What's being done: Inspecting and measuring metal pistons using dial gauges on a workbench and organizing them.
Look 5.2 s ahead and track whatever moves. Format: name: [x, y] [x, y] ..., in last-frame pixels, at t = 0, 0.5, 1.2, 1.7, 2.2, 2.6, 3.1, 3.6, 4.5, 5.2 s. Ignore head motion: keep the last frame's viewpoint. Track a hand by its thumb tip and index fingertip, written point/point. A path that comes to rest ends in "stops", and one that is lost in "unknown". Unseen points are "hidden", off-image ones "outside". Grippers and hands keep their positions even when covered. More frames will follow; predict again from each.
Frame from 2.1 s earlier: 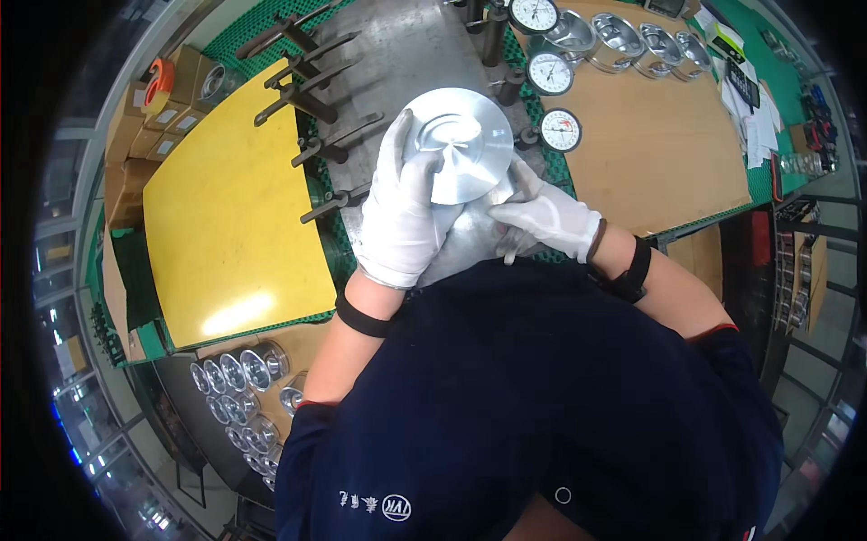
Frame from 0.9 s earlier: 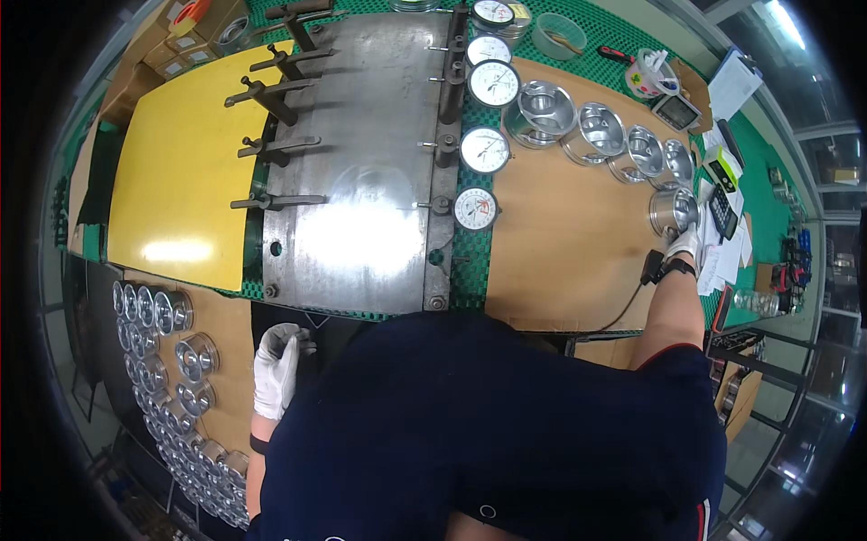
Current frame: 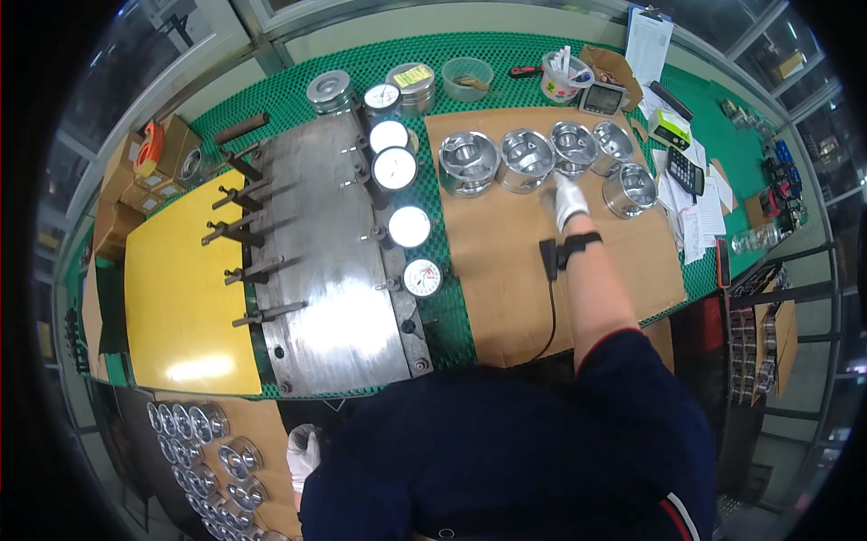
aluminium piston: [240, 457] [240, 457] [235, 451] [251, 445] [213, 397] [269, 361] [306, 321] [303, 319] [298, 315] [538, 327]
left hand: [311, 427]/[309, 422] [302, 417]/[301, 411] [254, 456]/[234, 460] [250, 432]/[248, 434] [277, 392]/[269, 346] [339, 345]/[317, 319] [347, 324]/[320, 304] [347, 320]/[319, 296] [347, 315]/[316, 292] [399, 388]/[397, 308]
right hand: [562, 174]/[553, 181] [526, 175]/[512, 177] [580, 197]/[563, 196] [513, 204]/[500, 181] [315, 402]/[290, 303] [337, 355]/[310, 287] [375, 346]/[391, 290] [377, 343]/[395, 285] [374, 337]/[393, 278] [577, 315]/[557, 300]

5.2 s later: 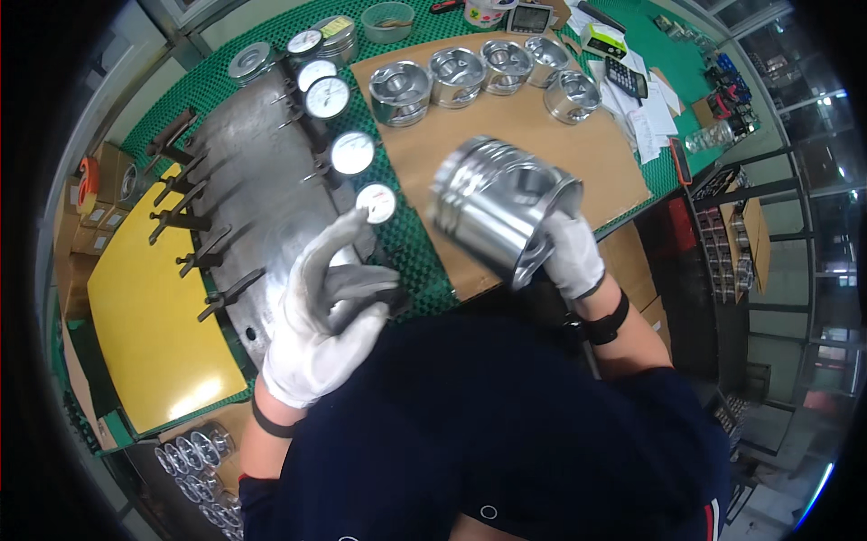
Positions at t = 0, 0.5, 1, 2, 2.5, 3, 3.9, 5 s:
aluminium piston: [504, 210] [605, 141] [610, 149] hidden hidden hidden [355, 209] hidden
pair of aluminium pistons: hidden hidden hidden outside [334, 529] [231, 500] [168, 218] [187, 181]
pair of aluminium pistons: hidden hidden hidden outside outside outside [146, 406] [134, 227]
left hand: [375, 319]/[351, 229] [362, 374]/[357, 355] [404, 447]/[385, 438] [465, 538]/[465, 535] outside outside [152, 410]/[132, 380] outside
right hand: [541, 207]/[516, 199] [614, 143]/[611, 153] [593, 137]/[588, 129] outside [333, 533]/[328, 527] [238, 504]/[210, 480] [160, 222]/[159, 190] [162, 175]/[160, 156]

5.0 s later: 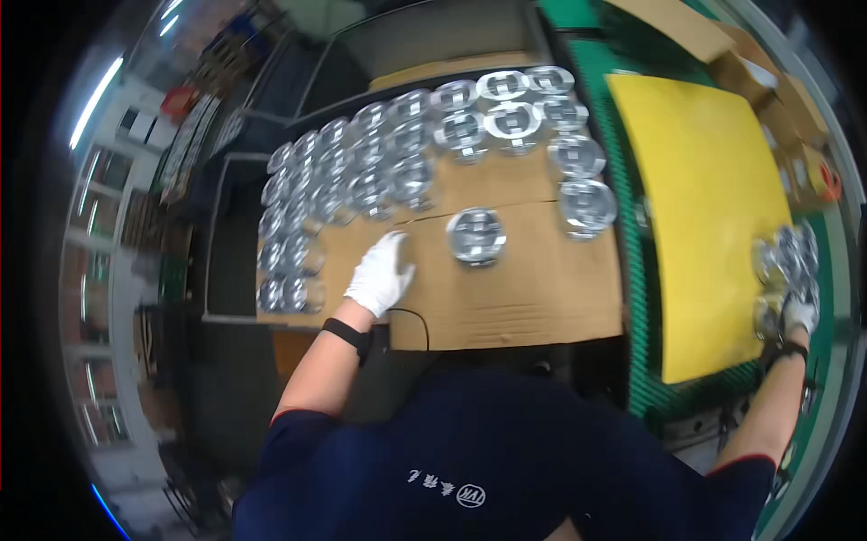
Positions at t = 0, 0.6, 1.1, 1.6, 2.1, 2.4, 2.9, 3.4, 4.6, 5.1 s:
pair of aluminium pistons: [370, 173] [370, 173] [394, 172] [388, 239] [701, 189] [758, 181] [765, 195] [763, 193] hidden hidden
pair of aluminium pistons: [303, 273] [307, 274] [312, 278] [307, 276] [310, 278] [428, 192] [723, 115] [746, 142] hidden hidden
pair of aluminium pistons: [333, 183] [333, 183] [333, 183] [333, 183] [333, 183] [333, 183] [333, 183] [333, 183] [333, 183] [353, 193]
left hand: [409, 267]/[404, 237] [310, 276]/[314, 258] [315, 281]/[318, 265] [311, 284]/[314, 265] [301, 284]/[305, 252] [391, 195]/[425, 157] [732, 111]/[749, 118] [753, 132]/[775, 137] [283, 282]/[286, 269] [285, 277]/[288, 271]
right hand: [800, 291]/[809, 287] [472, 175]/[461, 135] [392, 185]/[395, 158] [390, 233]/[390, 224] [701, 195]/[724, 182] [754, 177]/[762, 181] [764, 198]/[780, 195] [766, 196]/[782, 192] [357, 169]/[353, 143] [355, 204]/[361, 182]

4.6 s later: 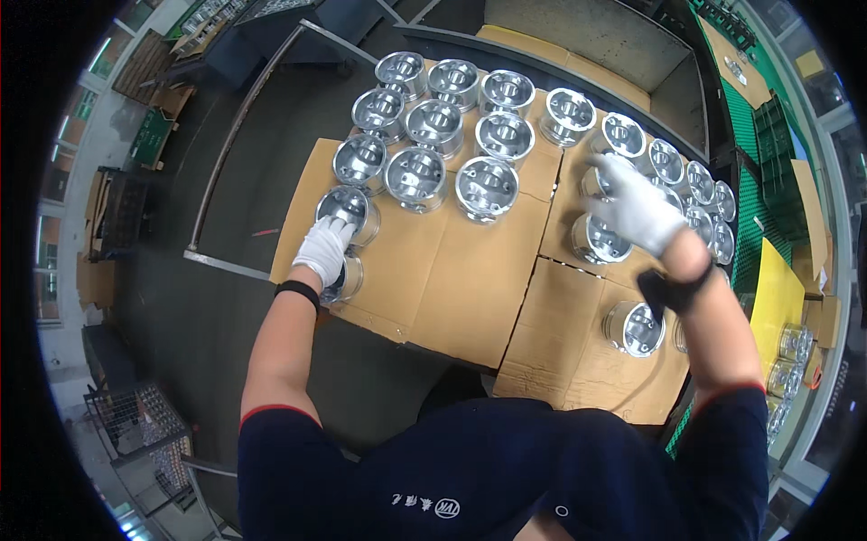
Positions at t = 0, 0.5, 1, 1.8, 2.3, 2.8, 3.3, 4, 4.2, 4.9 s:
pair of aluminium pistons: [494, 162] [499, 181] [697, 304] [792, 296] [793, 291] [793, 292] [805, 307] stops
pair of aluminium pistons: [343, 243] [340, 245] [331, 267] [774, 307] [786, 297] [785, 285] stops
pair of aluminium pistons: [424, 153] [424, 153] [424, 153] [424, 153] [424, 153] [424, 153] [424, 153] [424, 153] [424, 153] [579, 278]
left hand: [338, 246]/[347, 228] [344, 241]/[349, 232] [342, 260]/[350, 226] [771, 321]/[777, 312] [786, 296]/[786, 301] [793, 272]/[805, 280] [452, 290]/[460, 234] [369, 149]/[380, 122] [377, 145]/[387, 124] [393, 127]/[393, 123]
right hand: [593, 204]/[595, 161] [493, 195]/[508, 170] [707, 323]/[711, 291] [791, 289]/[793, 289] [793, 291]/[798, 293] [792, 293]/[798, 293] [809, 301]/[816, 290] [508, 176]/[511, 138] [445, 176]/[447, 137] [568, 290]/[587, 268]

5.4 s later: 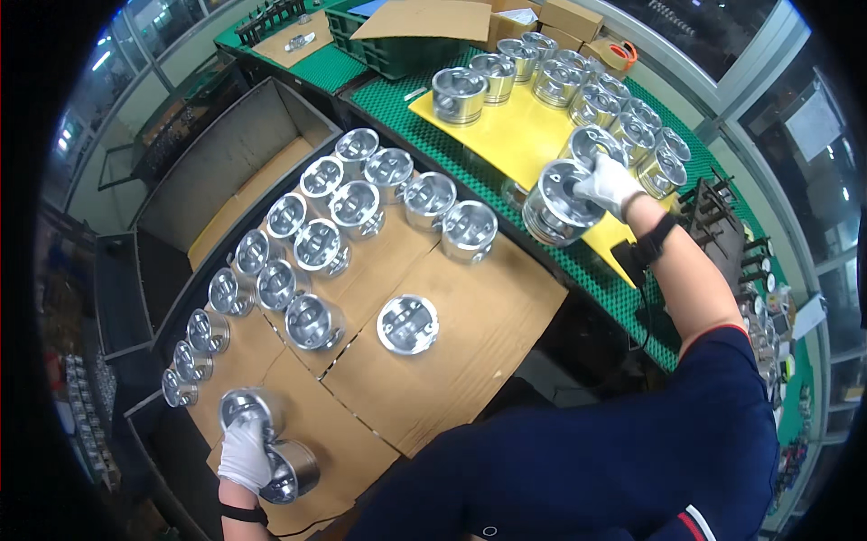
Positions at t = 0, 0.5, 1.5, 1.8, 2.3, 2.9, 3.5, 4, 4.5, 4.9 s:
pair of aluminium pistons: [576, 187] [567, 153] [559, 139] [566, 139] stops
pair of aluminium pistons: [267, 444] [476, 175] [521, 105] stops
pair of aluminium pistons: [186, 375] [186, 375] [186, 375] [186, 375] [186, 373] [197, 386] [198, 393] [198, 392] [198, 390] [202, 406]
pair of aluminium pistons: [219, 311] [219, 311] [219, 311] [219, 311] [219, 311] [219, 311] [226, 314] [218, 355] [238, 354] [390, 389]
left hand: [262, 450]/[259, 422] [466, 192]/[488, 167] [431, 150]/[450, 104] [227, 418]/[202, 390] [194, 369]/[179, 387] [204, 380]/[184, 368] [195, 398]/[187, 388] [196, 399]/[185, 389] [196, 398]/[182, 382] [199, 395]/[190, 385]
right hand: [574, 189]/[586, 167] [557, 162]/[572, 147] [544, 145]/[567, 127] [597, 149]/[611, 123] [376, 283]/[353, 239] [247, 301]/[238, 278] [234, 282]/[233, 279] [223, 358]/[213, 353] [245, 367]/[241, 352] [411, 391]/[414, 365]

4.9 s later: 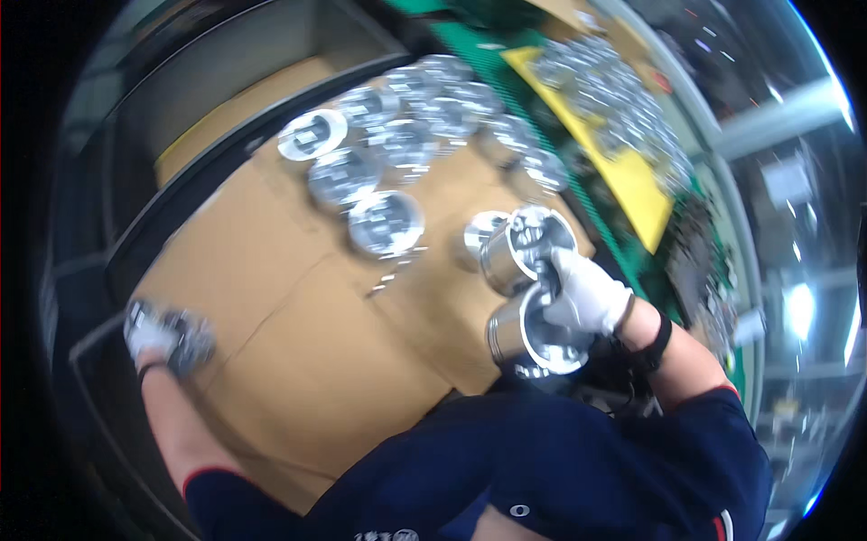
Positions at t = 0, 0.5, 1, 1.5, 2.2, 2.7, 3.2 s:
aluminium piston: [485, 237] [485, 237] [485, 237] [485, 237] [485, 237] [478, 244] [585, 280]
pair of aluminium pistons: [169, 338] [271, 372] [656, 212] [635, 169] [650, 174] stops
pair of aluminium pistons: [534, 293] [659, 224] [671, 212] stops
left hand: [168, 322]/[156, 308] [268, 364]/[253, 311] [650, 213]/[662, 195] [632, 164]/[634, 163] [810, 307]/[805, 301] [505, 261]/[482, 247] [596, 270]/[574, 262]
right hand: [540, 300]/[541, 275] [655, 226]/[666, 211] [661, 226]/[672, 204] [695, 370]/[706, 358] [661, 289]/[652, 267] [647, 300]/[638, 282] [678, 311]/[673, 295]

